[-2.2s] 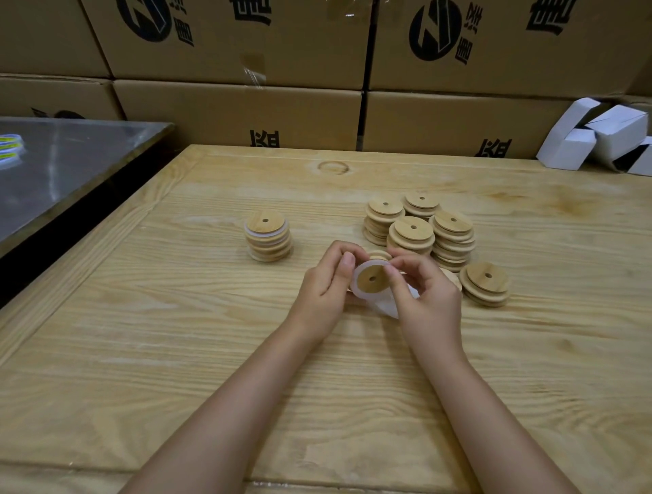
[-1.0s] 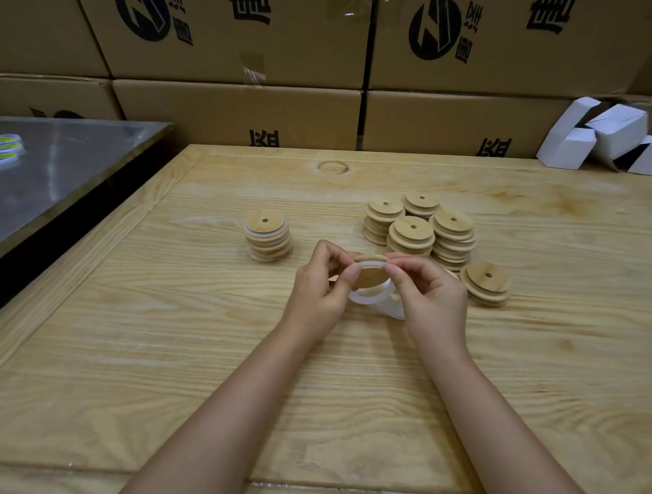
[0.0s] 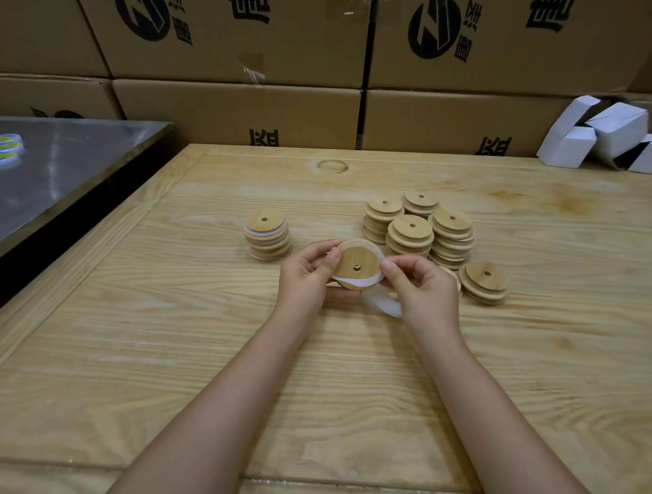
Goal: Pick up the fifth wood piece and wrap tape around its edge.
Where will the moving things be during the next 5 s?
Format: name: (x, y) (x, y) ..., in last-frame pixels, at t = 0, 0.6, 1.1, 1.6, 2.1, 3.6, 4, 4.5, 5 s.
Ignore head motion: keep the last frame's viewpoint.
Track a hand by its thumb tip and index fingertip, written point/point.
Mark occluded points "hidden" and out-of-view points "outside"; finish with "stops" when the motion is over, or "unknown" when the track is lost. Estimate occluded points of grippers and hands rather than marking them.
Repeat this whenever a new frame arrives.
round wooden lid with center hole: (357, 266) (365, 273) (358, 268) (366, 273) (363, 270) (357, 274) (354, 271) (352, 276) (344, 283)
translucent white ring band: (357, 264) (365, 274) (358, 268) (366, 276) (364, 274) (357, 276) (356, 273) (353, 278) (345, 285)
left hand: (338, 250)/(346, 243) (357, 262)/(359, 256) (344, 254)/(352, 251) (359, 269)/(361, 255) (354, 265)/(357, 253) (357, 267)/(357, 256) (352, 266)/(353, 253) (354, 264)/(358, 254) (347, 262)/(362, 257)
right hand: (383, 261)/(380, 263) (385, 263)/(385, 263) (383, 260)/(382, 262) (383, 263)/(387, 264) (387, 261)/(385, 261) (377, 268)/(378, 266) (383, 268)/(379, 267) (379, 268)/(376, 269) (378, 277)/(374, 277)

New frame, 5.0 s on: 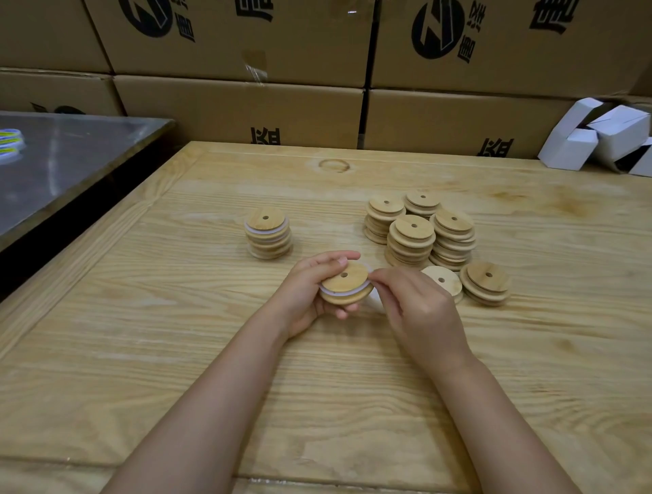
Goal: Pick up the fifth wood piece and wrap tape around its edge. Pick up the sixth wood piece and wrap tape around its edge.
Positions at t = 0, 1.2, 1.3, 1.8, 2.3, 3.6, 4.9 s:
round wooden lid with center hole: (345, 282) (230, 261) stops
translucent white ring band: (346, 284) (231, 264) stops
round wooden lid with center hole: (487, 278) (487, 278) (487, 278) (487, 278) (482, 275) (340, 267) (361, 280)
translucent white ring band: hidden hidden hidden (400, 292) (400, 292) (394, 292) (364, 286)
left hand: (348, 261)/(363, 257) (203, 250)/(213, 240) (205, 248)/(209, 238) (200, 242)/(188, 229) (276, 247)/(283, 244) (340, 257)/(340, 245) (373, 271)/(378, 260)
right hand: (379, 277)/(375, 276) (391, 275)/(378, 264) (389, 277)/(375, 267) (413, 269)/(402, 259) (465, 277)/(492, 263) (402, 282)/(398, 270) (377, 272)/(376, 272)

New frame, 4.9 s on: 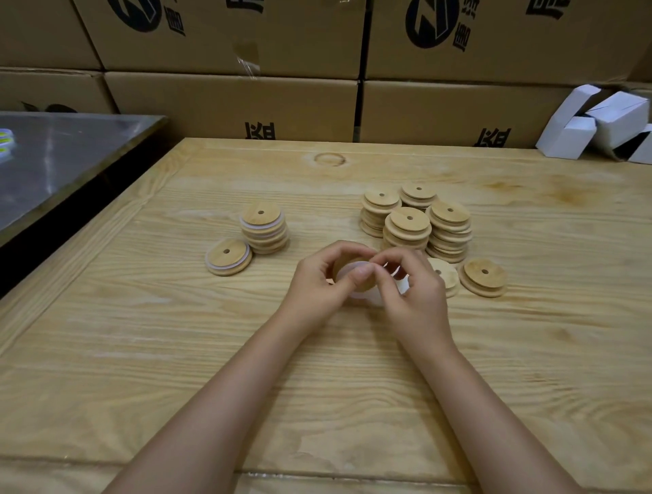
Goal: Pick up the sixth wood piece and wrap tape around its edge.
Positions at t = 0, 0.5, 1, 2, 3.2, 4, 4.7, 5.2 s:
round wooden lid with center hole: (356, 273) (359, 269) (360, 273) (362, 272) (351, 262) (366, 257) (357, 255) (359, 257)
translucent white ring band: (359, 279) (360, 276) (360, 278) (361, 277) (352, 262) (367, 255) (358, 254) (360, 255)
left hand: (368, 264)/(373, 253) (364, 258)/(361, 258) (354, 255)/(350, 257) (345, 257)/(341, 260) (332, 247)/(327, 253) (346, 250)/(343, 235) (337, 254)/(344, 244) (340, 256)/(349, 246)
right hand: (372, 265)/(371, 265) (376, 261)/(375, 257) (379, 261)/(376, 259) (381, 260)/(381, 260) (371, 265)/(375, 272) (392, 255)/(391, 257) (384, 255)/(383, 258) (384, 256)/(383, 261)

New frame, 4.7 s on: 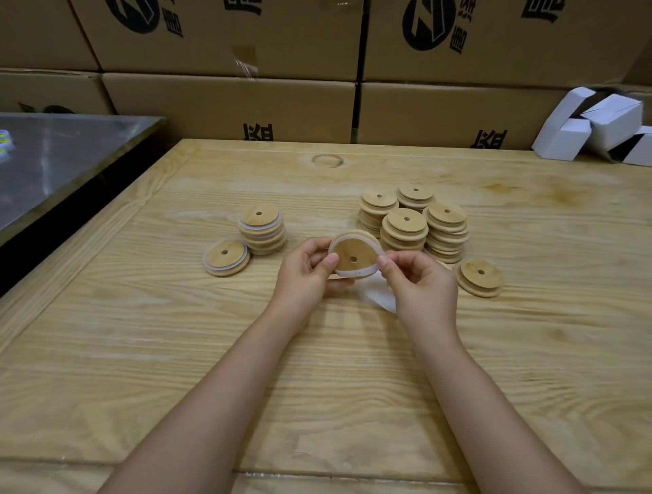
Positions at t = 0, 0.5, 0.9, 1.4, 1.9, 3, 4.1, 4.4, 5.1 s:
round wooden lid with center hole: (354, 256) (357, 257) (349, 280) (343, 272) (340, 269) (342, 268) (340, 265) (340, 268) (341, 262)
translucent white ring band: (356, 255) (358, 255) (350, 280) (344, 274) (341, 272) (343, 271) (341, 268) (341, 270) (342, 264)
left hand: (335, 255)/(342, 245) (337, 257)/(346, 246) (363, 262)/(367, 259) (347, 256)/(355, 251) (344, 254)/(352, 251) (345, 258)/(349, 252) (340, 259)/(341, 244) (341, 260)/(341, 248) (335, 255)/(332, 242)
right hand: (382, 255)/(380, 258) (381, 257)/(381, 261) (369, 265)/(369, 264) (366, 266)/(367, 268) (361, 272)/(362, 270) (364, 269)/(366, 268) (364, 266)/(367, 269) (361, 271)/(365, 276) (363, 271)/(367, 277)

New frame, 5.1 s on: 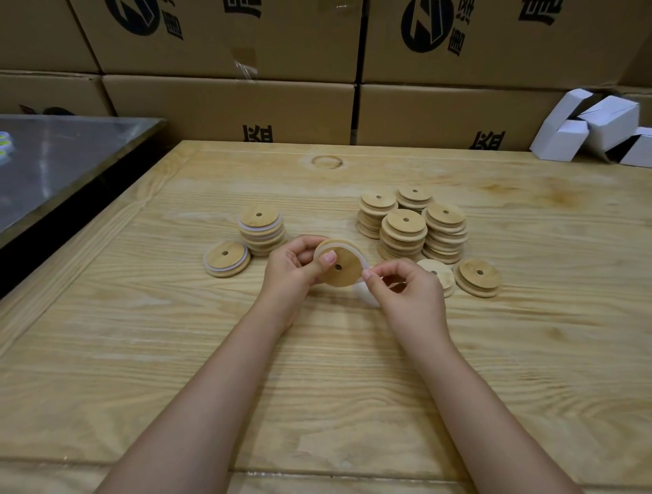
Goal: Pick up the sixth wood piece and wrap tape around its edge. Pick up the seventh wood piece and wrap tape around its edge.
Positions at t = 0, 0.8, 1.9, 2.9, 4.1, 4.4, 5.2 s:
round wooden lid with center hole: (340, 263) (339, 259) (341, 262) (248, 232) (229, 248) (223, 248) (223, 248)
translucent white ring band: (341, 265) (341, 260) (342, 263) (248, 235) (232, 252) (230, 252) (222, 253)
round wooden lid with center hole: (477, 277) (477, 277) (477, 277) (477, 277) (477, 277) (477, 277) (429, 238)
left hand: (335, 256)/(331, 243) (331, 251)/(329, 239) (332, 248)/(334, 245) (237, 223)/(238, 210) (210, 237)/(187, 236) (232, 223)/(226, 212) (326, 253)/(339, 247)
right hand: (362, 271)/(366, 277) (353, 279)/(355, 288) (359, 274)/(363, 279) (366, 269)/(358, 266) (388, 263)/(377, 260) (476, 251)/(501, 233) (414, 247)/(441, 227)

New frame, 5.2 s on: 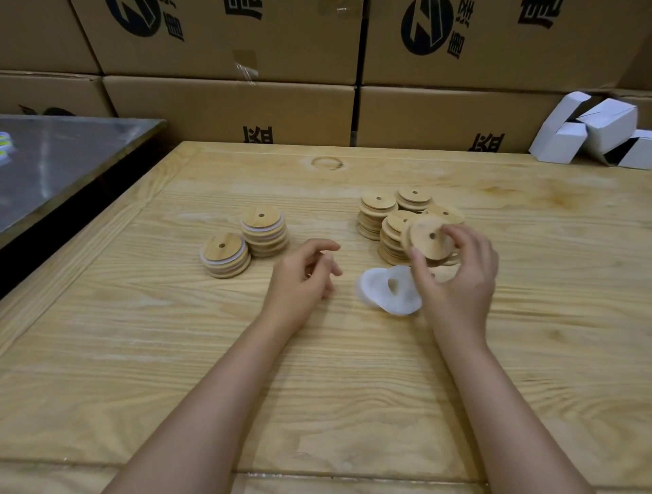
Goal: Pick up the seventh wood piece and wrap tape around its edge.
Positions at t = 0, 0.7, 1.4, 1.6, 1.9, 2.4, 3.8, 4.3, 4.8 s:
round wooden lid with center hole: (430, 239) (355, 264) (351, 263) (356, 266) (358, 270) (363, 273) (359, 270) (362, 271) (353, 262)
translucent white ring band: (398, 290) (399, 290) (386, 272) (363, 281) (371, 280) (366, 281) (359, 276) (362, 276) (352, 265)
left hand: (326, 254)/(339, 248) (342, 255)/(348, 244) (342, 255)/(344, 247) (345, 250)/(350, 252) (359, 263)/(353, 260) (358, 262)/(358, 262) (339, 257)/(340, 258) (343, 268)/(341, 263) (333, 266)/(338, 250)
right hand: (414, 249)/(441, 228) (417, 273)/(418, 266) (400, 258)/(400, 260) (375, 265)/(376, 264) (372, 262)/(377, 262) (373, 262)/(376, 257) (382, 263)/(380, 262) (386, 262)/(383, 263) (373, 270)/(377, 268)

